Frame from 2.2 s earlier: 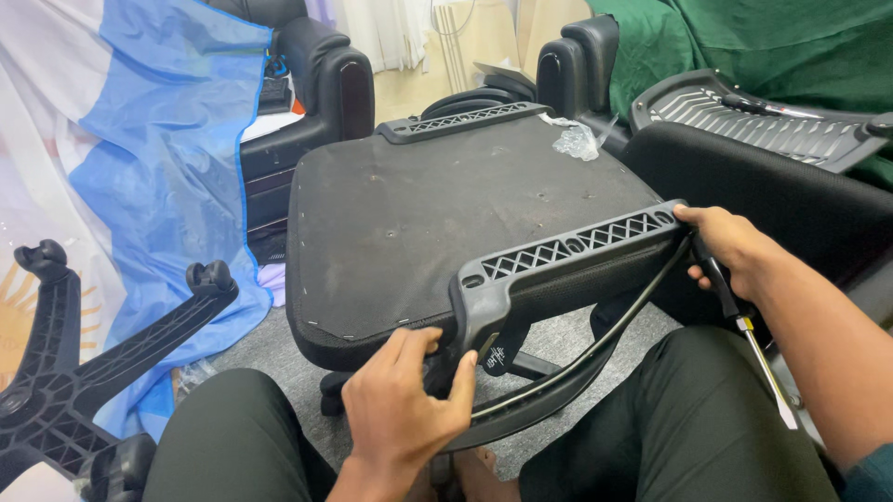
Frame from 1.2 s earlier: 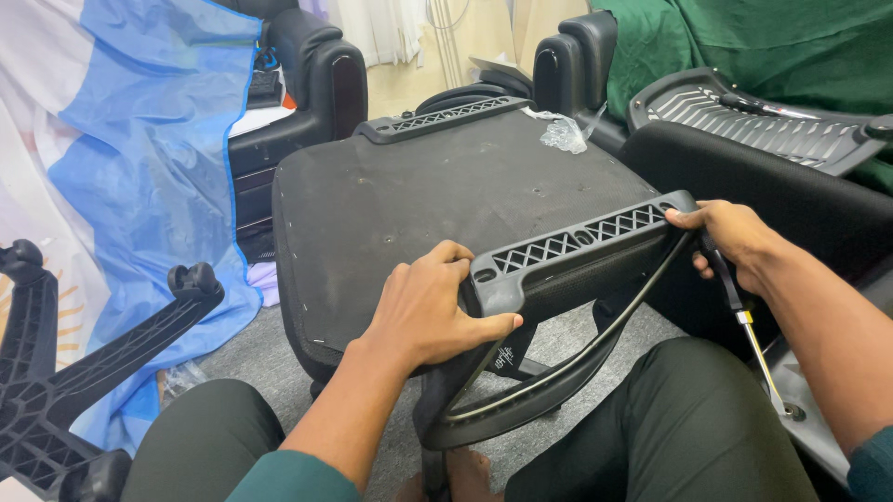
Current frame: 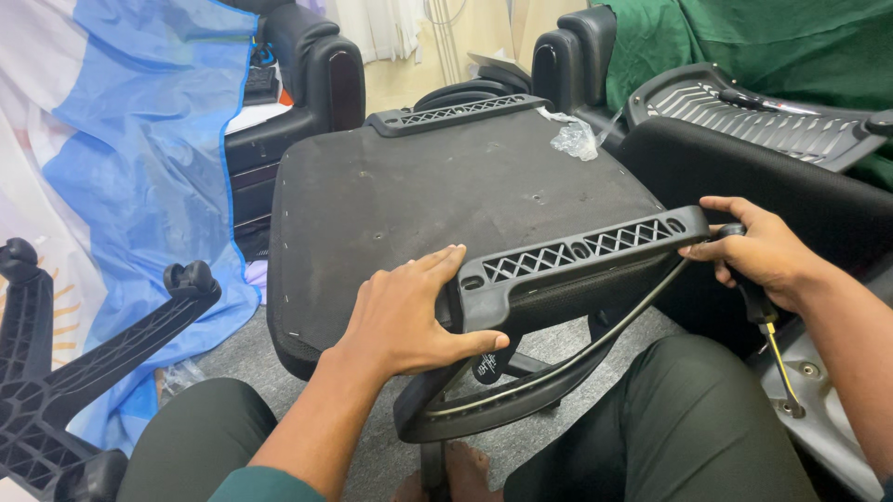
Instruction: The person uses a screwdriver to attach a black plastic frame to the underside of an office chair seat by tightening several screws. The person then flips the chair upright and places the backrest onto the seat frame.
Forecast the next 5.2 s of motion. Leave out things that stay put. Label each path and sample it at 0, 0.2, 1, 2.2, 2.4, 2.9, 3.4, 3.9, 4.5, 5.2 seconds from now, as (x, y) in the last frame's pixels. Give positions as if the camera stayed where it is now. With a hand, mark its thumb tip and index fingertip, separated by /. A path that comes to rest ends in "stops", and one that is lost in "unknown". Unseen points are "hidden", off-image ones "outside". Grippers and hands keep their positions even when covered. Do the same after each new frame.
black-handled screwdriver: (765, 318) (765, 319) (778, 301) (521, 210) (496, 216) (466, 228) (457, 230) stops
left hand: (498, 343)/(452, 250) (495, 336)/(454, 257) (498, 336)/(456, 255) (444, 254)/(448, 241) (413, 254)/(425, 247) (389, 254)/(395, 247) (422, 249)/(425, 237) (535, 238)/(539, 230) (714, 295)/(733, 290) (816, 362)/(826, 346)
right hand: (691, 255)/(699, 206) (693, 252)/(695, 208) (714, 231)/(709, 202) (562, 182)/(568, 161) (546, 195)/(553, 169) (532, 213)/(534, 192) (562, 209)/(560, 189) (640, 227)/(639, 212) (778, 307)/(774, 293) outside

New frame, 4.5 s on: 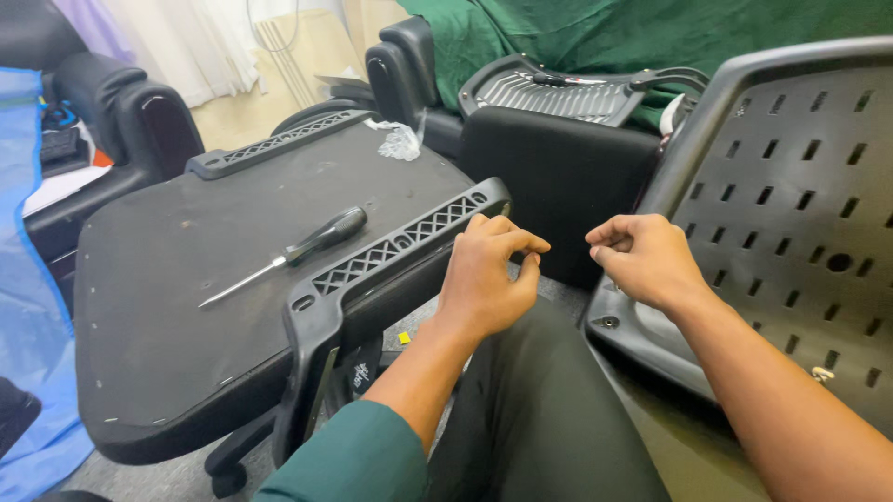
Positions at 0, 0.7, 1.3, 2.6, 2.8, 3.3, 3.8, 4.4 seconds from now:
black plastic armrest frame: (396, 252) (396, 252) (396, 252) (427, 233) (412, 248) (401, 255) stops
small metal screw: hidden (725, 345) (721, 352) (524, 260) (462, 249) (413, 241) (413, 248) hidden
left hand: (533, 258)/(545, 250) (629, 291)/(634, 275) (624, 292)/(634, 282) (426, 248)/(419, 214) (415, 267)/(389, 232) (426, 274)/(392, 261) (421, 272)/(390, 267) (421, 270)/(392, 260)
right hand: (598, 253)/(595, 241) (739, 356)/(740, 339) (728, 351)/(730, 343) (534, 257)/(540, 250) (476, 250)/(478, 241) (429, 239)/(424, 233) (425, 247)/(419, 234) (425, 246)/(417, 238)

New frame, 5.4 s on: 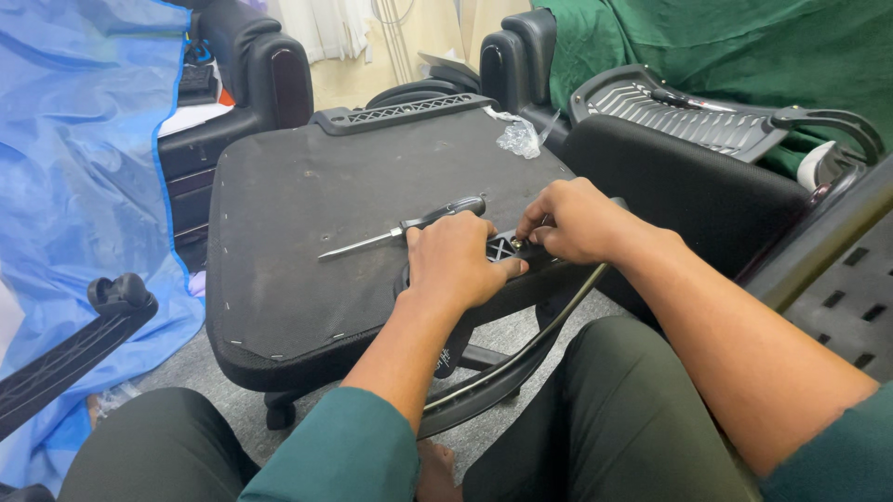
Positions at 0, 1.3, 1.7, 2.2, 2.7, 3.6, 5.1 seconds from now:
black plastic armrest frame: (502, 251) (465, 266) (501, 250) (501, 250) (501, 250) (501, 250) (473, 268)
small metal screw: hidden hidden hidden hidden (831, 420) (749, 291) (619, 218)
left hand: (527, 272)/(497, 247) (580, 256)/(572, 227) (651, 301)/(645, 276) (721, 353)/(715, 326) (738, 364)/(726, 337) (665, 272)/(662, 260) (593, 253)/(555, 236)
right hand: (542, 239)/(522, 233) (630, 265)/(622, 251) (705, 300)/(695, 289) (799, 377)/(792, 361) (824, 434)/(822, 417) (737, 296)/(747, 293) (613, 227)/(611, 217)

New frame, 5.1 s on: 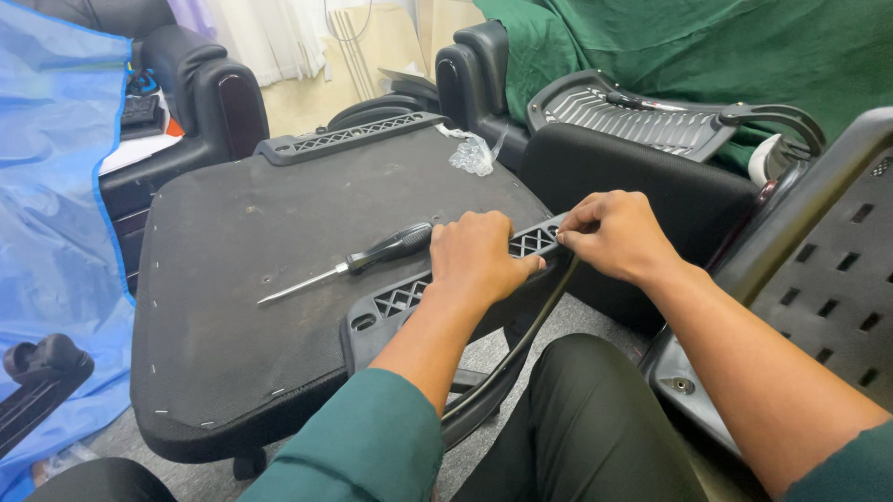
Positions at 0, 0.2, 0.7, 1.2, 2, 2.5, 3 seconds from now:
black plastic armrest frame: (419, 294) (419, 294) (423, 292) (457, 272) stops
left hand: (544, 268)/(506, 252) (544, 268)/(507, 252) (542, 268)/(514, 241) (596, 266)/(585, 250) (686, 351)/(683, 342) (686, 351)/(685, 343) (687, 337)/(670, 334)
right hand: (565, 238)/(563, 228) (565, 236)/(560, 228) (590, 247)/(583, 234) (640, 288)/(633, 274) (733, 394)/(738, 378) (741, 399)/(744, 391) (745, 374)/(739, 371)

